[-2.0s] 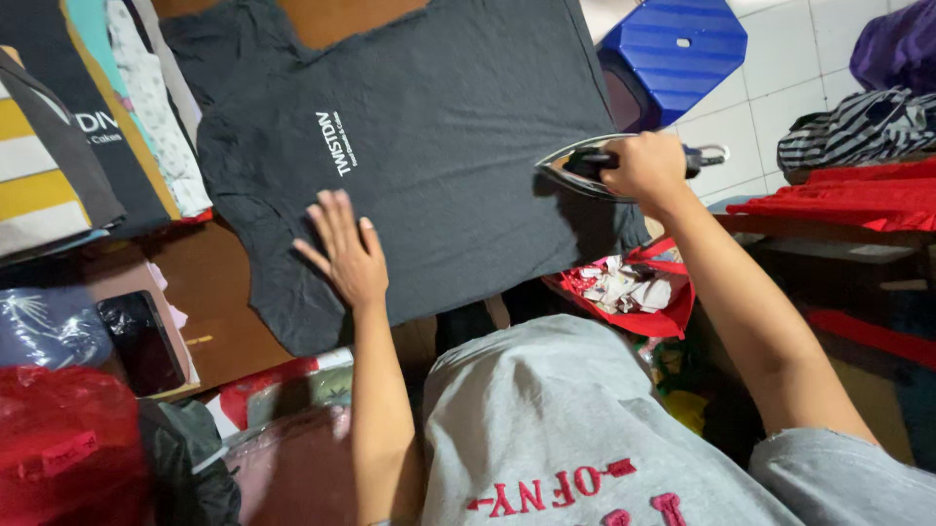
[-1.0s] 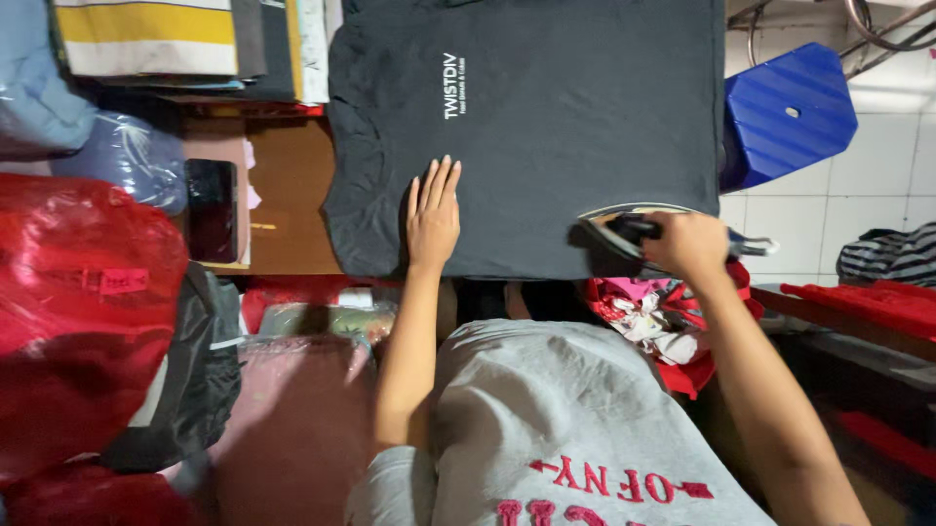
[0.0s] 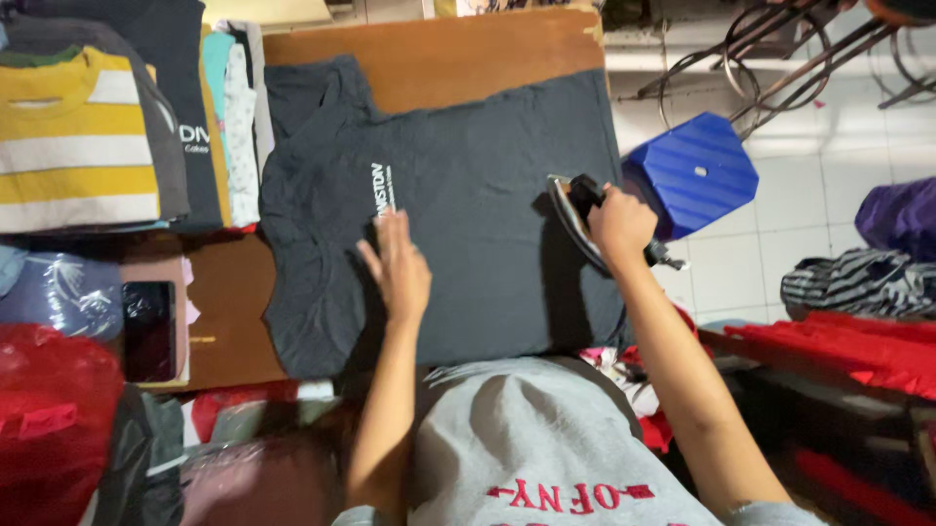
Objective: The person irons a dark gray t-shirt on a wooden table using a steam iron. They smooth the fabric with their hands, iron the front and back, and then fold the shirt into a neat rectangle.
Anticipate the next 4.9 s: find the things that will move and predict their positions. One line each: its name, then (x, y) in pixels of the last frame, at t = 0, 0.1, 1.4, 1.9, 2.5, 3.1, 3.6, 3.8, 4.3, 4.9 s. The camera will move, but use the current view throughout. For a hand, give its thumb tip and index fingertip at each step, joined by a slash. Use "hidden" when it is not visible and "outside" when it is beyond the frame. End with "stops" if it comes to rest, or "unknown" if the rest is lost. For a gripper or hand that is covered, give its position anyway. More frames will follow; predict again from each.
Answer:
dark gray t-shirt: (446, 234) (446, 234) (446, 234) (446, 234) (446, 232) (440, 249) (460, 277) (450, 287) (425, 261) (407, 119)
black steam iron: (597, 224) (593, 212) (571, 20) (532, 39) (524, 50) stops
left hand: (412, 252)/(397, 213) (469, 206)/(452, 173) (497, 181)/(487, 152) (495, 179)/(485, 151) (490, 185)/(480, 156) (449, 247)/(454, 231) (343, 214)/(324, 179) (359, 270)/(338, 228) (320, 235)/(309, 215) (282, 232)/(242, 191)
right hand: (602, 197)/(608, 197) (594, 193)/(602, 187) (538, 71)/(553, 56) (506, 90)/(509, 74) (511, 145)/(508, 115) (533, 238)/(529, 216) (531, 294)/(537, 253) (540, 300)/(546, 269) (559, 223)/(568, 209) (596, 188)/(582, 165)

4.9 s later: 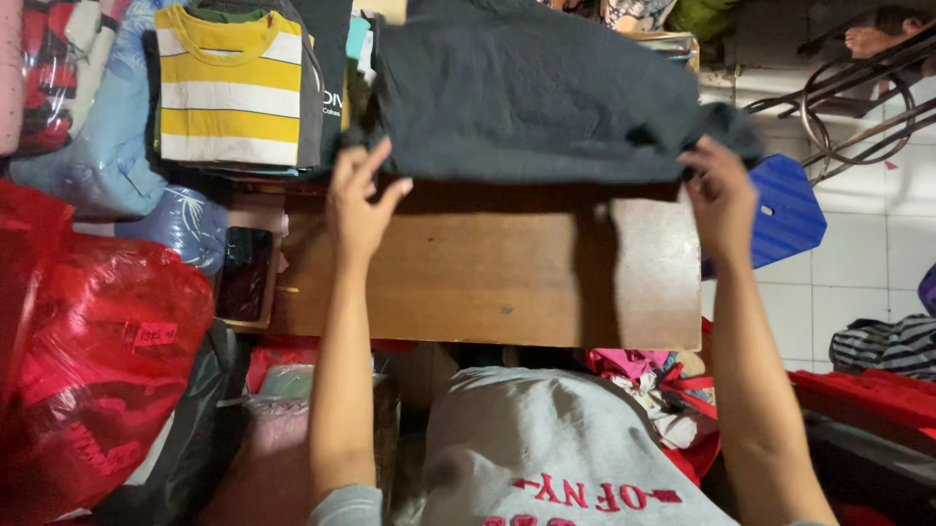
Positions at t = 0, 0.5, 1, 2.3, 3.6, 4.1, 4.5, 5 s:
dark gray t-shirt: (534, 99) (529, 148) (542, 149) (593, 44) (533, 210) (518, 212) (526, 218) (514, 206)
left hand: (409, 185)/(386, 142) (411, 225)/(392, 201) (410, 256)/(407, 243) (308, 7)/outside (426, 298)/(400, 255) (402, 327)/(403, 315) (370, 344)/(384, 344) (438, 317)/(390, 253)
right hand: (695, 186)/(686, 162) (635, 214)/(636, 188) (630, 210)/(635, 190) outside (591, 286)/(609, 252) (515, 293)/(525, 262) (461, 338)/(454, 322) (502, 271)/(512, 234)

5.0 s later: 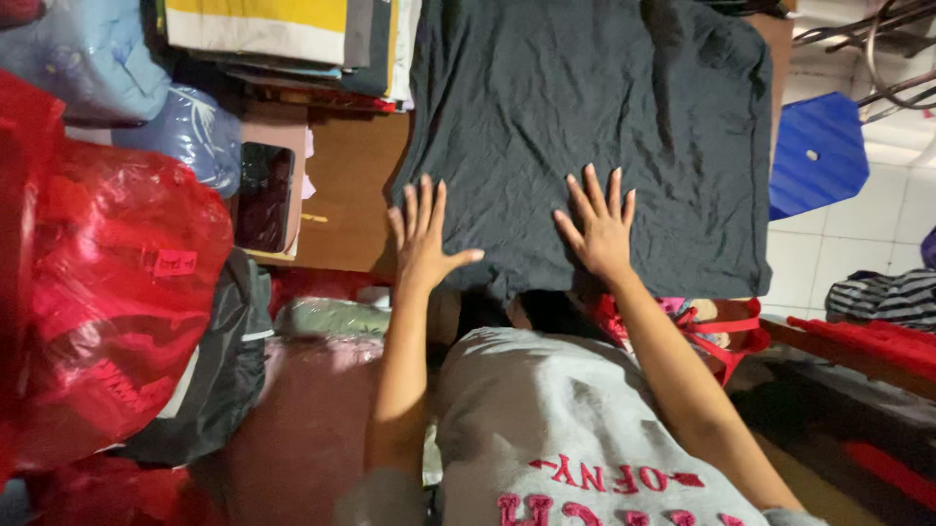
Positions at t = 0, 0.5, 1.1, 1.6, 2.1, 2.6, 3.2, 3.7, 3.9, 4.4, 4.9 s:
dark gray t-shirt: (588, 153) (588, 153) (605, 134) (597, 135) (599, 160) (562, 147) (588, 146) (599, 145) (599, 145) (589, 136) (597, 128)
left hand: (482, 259)/(439, 184) (447, 200)/(417, 164) (458, 206)/(433, 168) (445, 204)/(408, 169) (528, 225)/(518, 182) (547, 232)/(544, 191) (550, 236)/(540, 191) (552, 244)/(545, 197) (557, 194)/(545, 153) (553, 164)/(535, 125) (550, 157)/(526, 121)
right hand: (555, 217)/(571, 177) (569, 205)/(583, 166) (437, 51)/(444, 57) (430, 51)/(427, 38) (638, 222)/(644, 206) (737, 268)/(750, 269) (752, 280)/(756, 278) (706, 239)/(739, 212) (691, 202)/(724, 166) (745, 140)/(762, 145) (783, 131)/(791, 139)

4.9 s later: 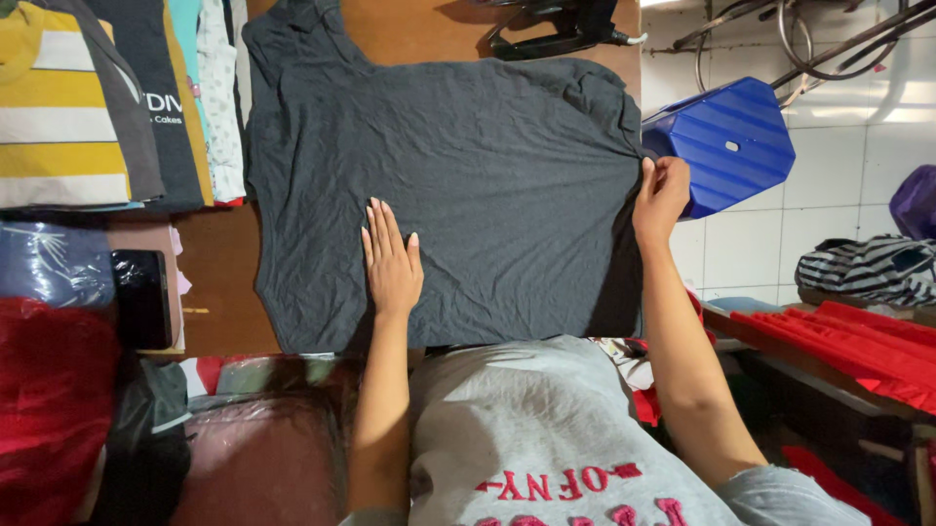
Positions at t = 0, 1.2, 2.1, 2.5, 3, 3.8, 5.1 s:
dark gray t-shirt: (446, 205) (450, 228) (457, 220) stops
left hand: (415, 235)/(381, 205) (473, 232)/(442, 189) (498, 191)/(474, 149) (488, 166)/(458, 123) (501, 185)/(466, 140) (446, 248)/(408, 213) (361, 131)/(318, 86)
right hand: (648, 160)/(658, 168) (622, 169)/(629, 171) (620, 98)/(614, 99) (632, 98)/(656, 71) (635, 185)/(658, 184) (563, 216)/(598, 175) (464, 125)/(495, 80)

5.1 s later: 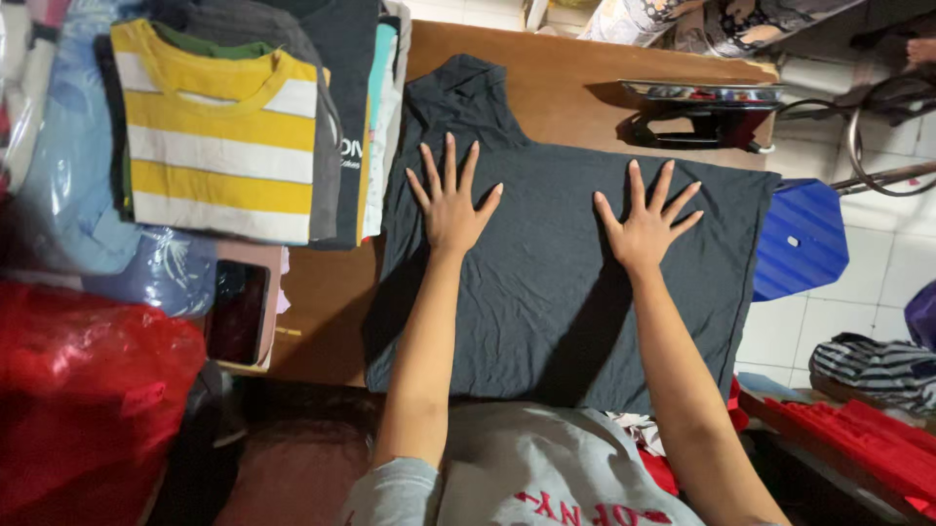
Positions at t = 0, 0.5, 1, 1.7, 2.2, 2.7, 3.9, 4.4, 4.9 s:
left hand: (499, 189)/(471, 142) (468, 235)/(421, 200) (428, 322)/(396, 291) (516, 347)/(493, 310) (519, 286)/(495, 248) (531, 211)/(508, 169) (531, 297)/(518, 262) (561, 293)/(544, 255) (642, 238)/(633, 198)
right hand: (597, 201)/(634, 164) (589, 213)/(631, 174) (518, 334)/(528, 290) (701, 388)/(736, 368) (662, 322)/(710, 292) (681, 236)/(705, 204) (699, 325)/(728, 300) (689, 325)/(720, 300) (699, 182)/(712, 151)

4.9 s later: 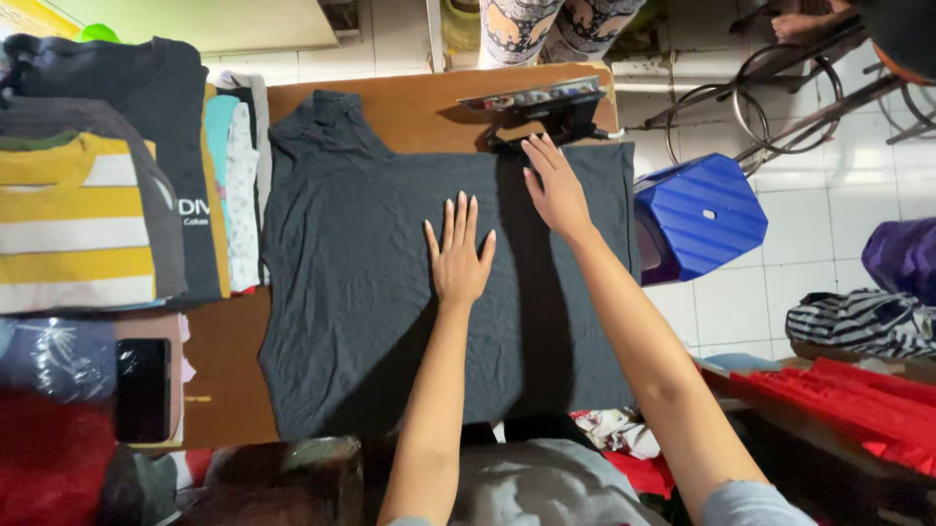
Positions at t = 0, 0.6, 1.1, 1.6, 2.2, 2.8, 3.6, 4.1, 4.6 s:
black steam iron: (541, 117) (608, 82) (564, 286) (543, 299) (477, 288) (576, 247) (590, 194) (445, 189) (618, 182)
left hand: (492, 235)/(470, 200) (492, 226)/(470, 191) (446, 257)/(439, 226) (373, 305)/(359, 276) (381, 293)/(363, 261) (404, 269)/(382, 237) stops
right hand: (526, 172)/(525, 142) (605, 119)/(601, 98) (531, 302)/(563, 279) (501, 313)/(534, 295) (433, 304)/(462, 282) (536, 244)/(574, 238) (548, 180)/(589, 183) (402, 204)/(439, 188) (585, 153)/(619, 156)

